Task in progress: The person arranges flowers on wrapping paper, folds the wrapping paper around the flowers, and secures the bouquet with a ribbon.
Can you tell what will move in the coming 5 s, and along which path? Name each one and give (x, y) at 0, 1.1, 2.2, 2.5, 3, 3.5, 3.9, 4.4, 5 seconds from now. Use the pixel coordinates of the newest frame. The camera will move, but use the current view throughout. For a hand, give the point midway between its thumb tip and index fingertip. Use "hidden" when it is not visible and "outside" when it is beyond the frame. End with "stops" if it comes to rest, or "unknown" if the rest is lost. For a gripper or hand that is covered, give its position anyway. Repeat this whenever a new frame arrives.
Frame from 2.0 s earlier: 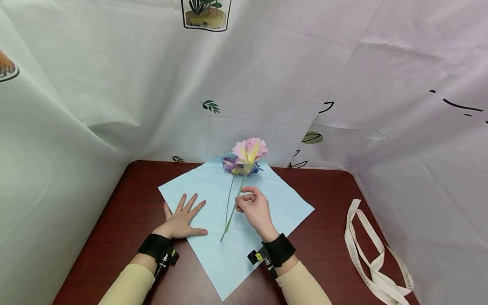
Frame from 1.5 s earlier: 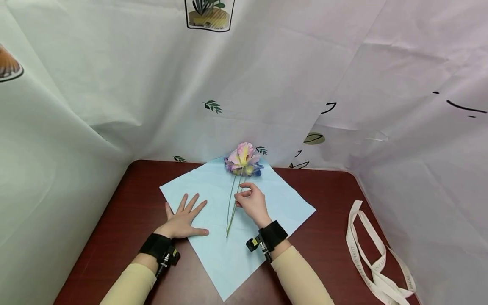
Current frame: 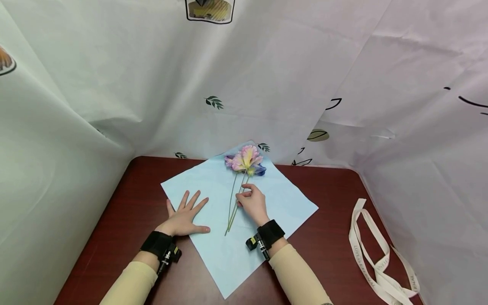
left hand: (208, 215) (208, 216) (209, 229) (213, 248) (214, 250) (217, 243) (219, 254) (222, 249) (223, 252)
right hand: (240, 191) (244, 215) (259, 262) (259, 262) (260, 263) (266, 255) (269, 253) stops

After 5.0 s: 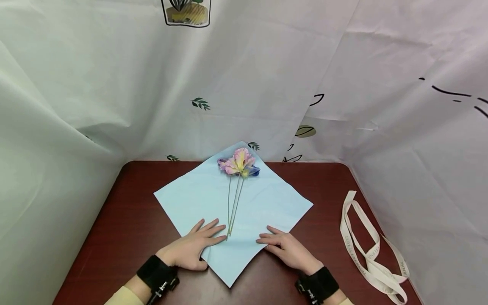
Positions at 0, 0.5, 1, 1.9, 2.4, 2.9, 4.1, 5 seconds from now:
left hand: (216, 251) (213, 247) (202, 251) (203, 233) (234, 249) (240, 258) unknown
right hand: (263, 247) (265, 247) (269, 253) (280, 253) (279, 248) (277, 241) (239, 255) unknown

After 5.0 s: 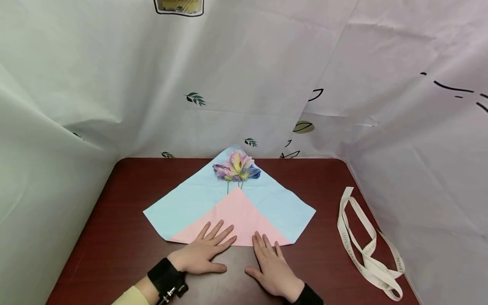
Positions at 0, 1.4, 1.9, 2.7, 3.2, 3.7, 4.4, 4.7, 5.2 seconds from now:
light blue and pink wrapping paper: (231, 208) (231, 206) (232, 207) (236, 207) (244, 206) (249, 203) (247, 201) stops
left hand: (231, 255) (196, 246) (201, 256) (218, 250) (235, 243) (252, 221) (203, 184) (205, 185) (208, 189)

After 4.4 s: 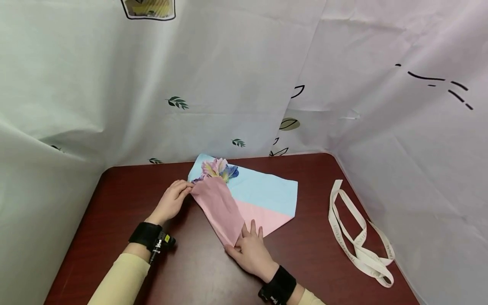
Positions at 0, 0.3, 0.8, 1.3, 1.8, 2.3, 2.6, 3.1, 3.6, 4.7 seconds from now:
left hand: (192, 188) (194, 189) (197, 192) (200, 187) (238, 225) (242, 225) (241, 222) (216, 205) (216, 213) (240, 240)
right hand: (229, 253) (229, 252) (231, 254) (236, 255) (237, 252) (240, 247) (239, 249) (236, 251) (240, 244) (240, 246)

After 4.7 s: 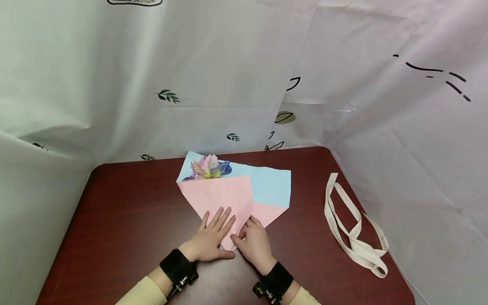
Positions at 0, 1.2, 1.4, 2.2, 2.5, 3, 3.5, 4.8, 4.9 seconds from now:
right hand: (236, 243) (254, 226) (256, 223) (229, 225) (232, 223) (232, 223) (232, 223) (225, 231) (225, 232)

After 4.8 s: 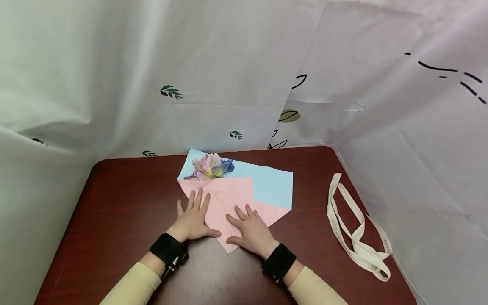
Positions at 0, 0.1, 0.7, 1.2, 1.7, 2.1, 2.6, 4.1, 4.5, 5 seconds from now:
left hand: (215, 215) (210, 211) (188, 192) (174, 182) (170, 177) (166, 174) (186, 178) (234, 205) (235, 205) unknown

